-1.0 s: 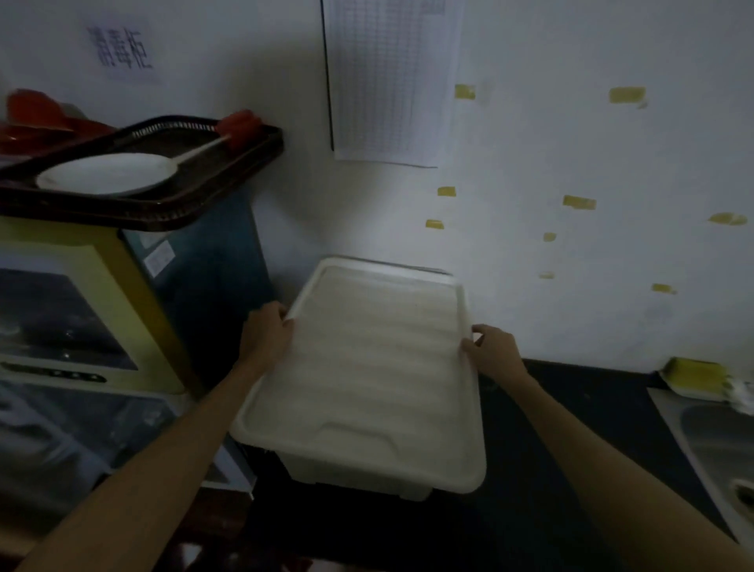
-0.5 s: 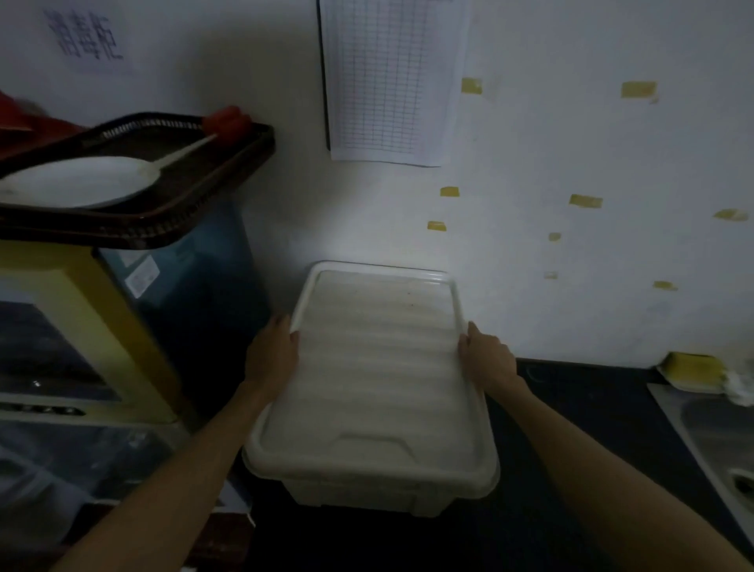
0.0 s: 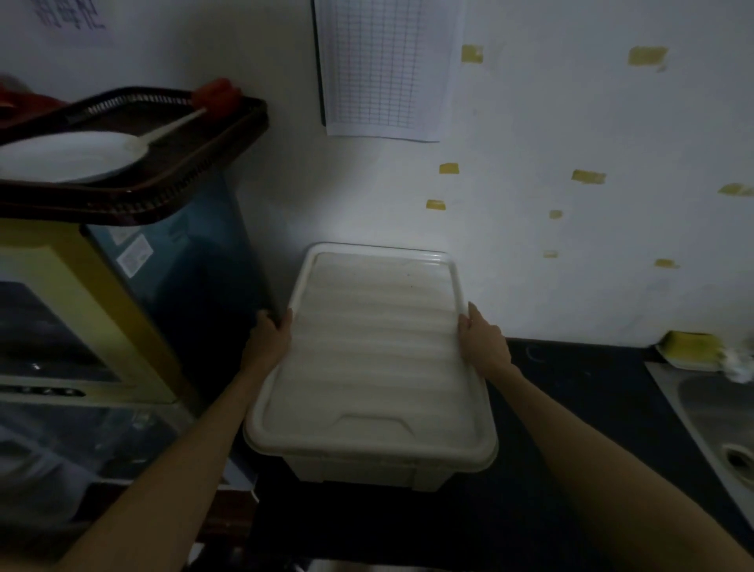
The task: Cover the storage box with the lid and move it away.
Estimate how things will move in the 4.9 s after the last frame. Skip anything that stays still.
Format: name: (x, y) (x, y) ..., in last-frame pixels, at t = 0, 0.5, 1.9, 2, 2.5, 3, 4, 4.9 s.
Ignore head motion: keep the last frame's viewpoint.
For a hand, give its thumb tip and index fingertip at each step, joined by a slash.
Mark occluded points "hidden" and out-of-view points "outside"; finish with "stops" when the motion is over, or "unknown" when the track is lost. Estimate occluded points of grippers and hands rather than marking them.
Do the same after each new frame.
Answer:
white ribbed plastic lid: (375, 347) (385, 359) (418, 385) (421, 384) (434, 385) (399, 474) hidden hidden
translucent white storage box: (372, 401) (379, 410) (420, 421) (422, 420) (437, 430) (415, 517) hidden hidden
left hand: (289, 311)/(276, 320) (311, 306)/(303, 324) (309, 382)/(267, 399) (313, 396)/(287, 414) (318, 421)/(299, 453) outside unknown
right hand: (463, 313)/(463, 306) (479, 339)/(487, 359) (492, 314)/(504, 300) (494, 306)/(509, 291) (497, 303)/(506, 317) (465, 347)/(466, 344) unknown

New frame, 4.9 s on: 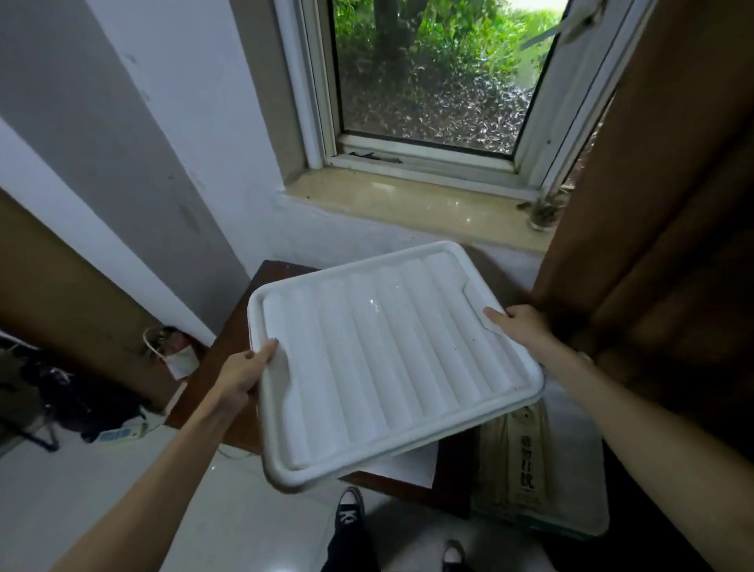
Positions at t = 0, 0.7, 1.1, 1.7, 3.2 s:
white ribbed plastic lid: (386, 354) (357, 350) (364, 356) (355, 346) (362, 346)
translucent white storage box: (389, 389) (354, 373) (358, 379) (343, 367) (353, 380)
left hand: (278, 340)/(274, 360) (271, 342)/(242, 322) (298, 319)/(298, 287) (318, 297)/(312, 291) (286, 332)/(279, 347)
right hand: (485, 307)/(505, 331) (459, 312)/(471, 332) (450, 379)/(492, 394) (422, 389)/(427, 415) (439, 341)/(444, 342)

